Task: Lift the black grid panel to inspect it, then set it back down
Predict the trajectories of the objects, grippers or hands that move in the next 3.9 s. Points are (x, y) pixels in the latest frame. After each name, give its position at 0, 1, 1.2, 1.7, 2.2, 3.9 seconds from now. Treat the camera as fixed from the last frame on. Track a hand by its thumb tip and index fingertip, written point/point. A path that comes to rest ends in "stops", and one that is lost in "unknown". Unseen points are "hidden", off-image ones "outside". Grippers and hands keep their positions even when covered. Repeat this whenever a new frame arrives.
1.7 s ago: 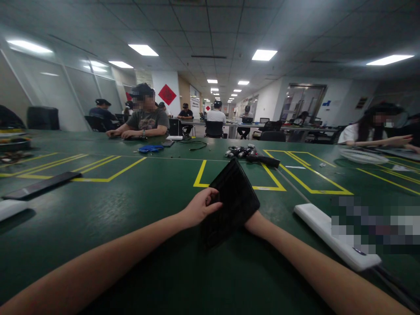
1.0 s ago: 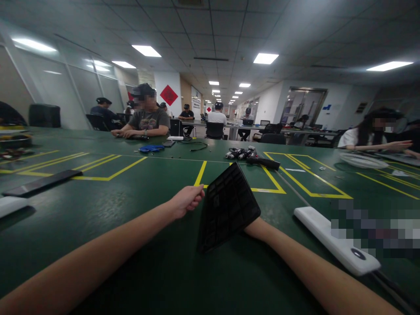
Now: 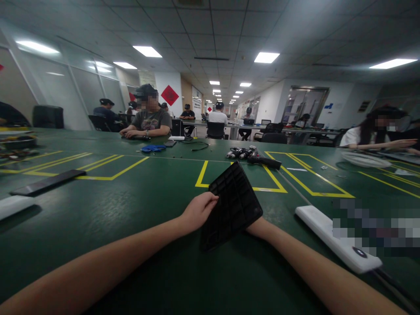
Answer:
black grid panel: (232, 206) (230, 206) (230, 206) (174, 170) (149, 180) hidden
left hand: (217, 202)/(219, 204) (217, 201)/(215, 196) (221, 209)/(221, 197) (172, 173)/(162, 179) (162, 171)/(165, 170) unknown
right hand: (229, 211)/(226, 198) (229, 208)/(225, 199) (228, 210)/(224, 200) (258, 190)/(258, 181) (257, 188)/(263, 178) (262, 193)/(263, 188)

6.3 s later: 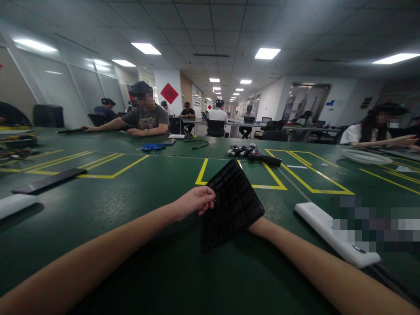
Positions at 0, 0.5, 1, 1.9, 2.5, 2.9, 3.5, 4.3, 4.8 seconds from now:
black grid panel: hidden hidden (229, 206) (231, 205) (218, 192) (151, 176) (146, 177) stops
left hand: (216, 198)/(215, 199) (217, 197)/(214, 198) (215, 199)/(211, 201) (208, 192)/(207, 192) (203, 194)/(201, 186) (156, 177)/(145, 180) (202, 202)/(212, 197) (214, 211)/(212, 205) (193, 181)/(192, 183)

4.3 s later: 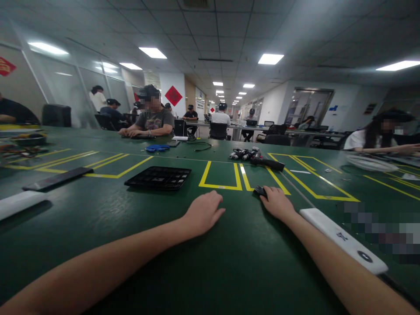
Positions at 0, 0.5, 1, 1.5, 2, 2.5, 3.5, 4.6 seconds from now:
black grid panel: (159, 178) (159, 178) (163, 177) (215, 174) (234, 200) (237, 207) stops
small black bracket with white label: (263, 192) (264, 192) (265, 191) (242, 194) hidden hidden hidden hidden
left hand: (224, 213)/(222, 207) (202, 183)/(202, 185) (170, 179)/(160, 182) (208, 176)/(205, 181) (225, 201)/(222, 195) (207, 191)/(210, 188) (223, 200)/(219, 201) (221, 202)/(220, 203)
right hand: (261, 195)/(263, 188) (263, 195)/(264, 188) (263, 195)/(264, 188) (241, 200)/(239, 187) (234, 211)/(229, 197) (232, 214)/(227, 195) (232, 212)/(226, 196) (232, 213)/(229, 192)

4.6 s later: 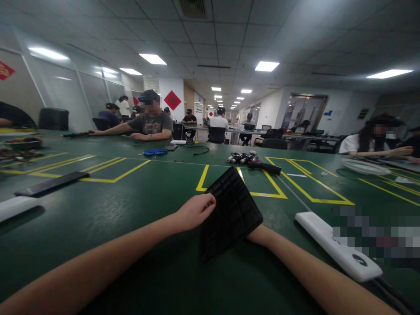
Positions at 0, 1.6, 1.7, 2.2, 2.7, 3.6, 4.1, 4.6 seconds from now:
black grid panel: (231, 213) (142, 183) (142, 183) (140, 184) (140, 184) (140, 184) (140, 184) (144, 183)
left hand: (216, 207)/(215, 208) (149, 179)/(142, 182) (151, 175)/(150, 176) (210, 207)/(213, 207) (230, 251)/(232, 250) (195, 194)/(193, 198) (129, 166)/(135, 165) (150, 184)/(135, 186)
right hand: (226, 218)/(224, 197) (262, 197)/(267, 192) (260, 193)/(267, 186) (222, 228)/(220, 213) (248, 199)/(246, 191) (261, 199)/(265, 195) stops

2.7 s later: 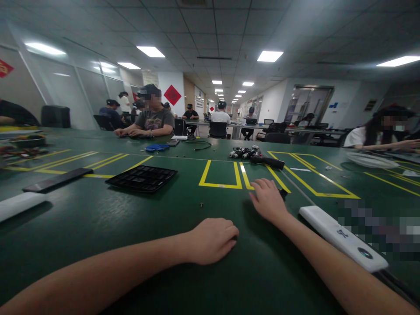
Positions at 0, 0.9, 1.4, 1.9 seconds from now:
small black bracket with white label: (282, 192) (265, 191) stops
left hand: (235, 246)/(238, 245) (198, 189)/(196, 193) (130, 162)/(136, 160) (152, 179)/(137, 181)
right hand: (252, 194)/(250, 185) (265, 193)/(269, 190) stops

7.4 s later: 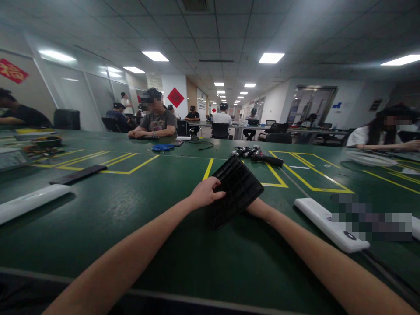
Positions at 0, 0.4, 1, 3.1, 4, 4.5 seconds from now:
black grid panel: (235, 191) (198, 185) (153, 177) hidden (238, 195) (237, 196)
small black bracket with white label: hidden (268, 184) (278, 186) (266, 185) hidden hidden
right hand: (234, 196)/(227, 187) (267, 185)/(271, 182) (233, 199)/(234, 184) (265, 186)/(266, 182) (236, 200)/(231, 189) (233, 198)/(227, 183)

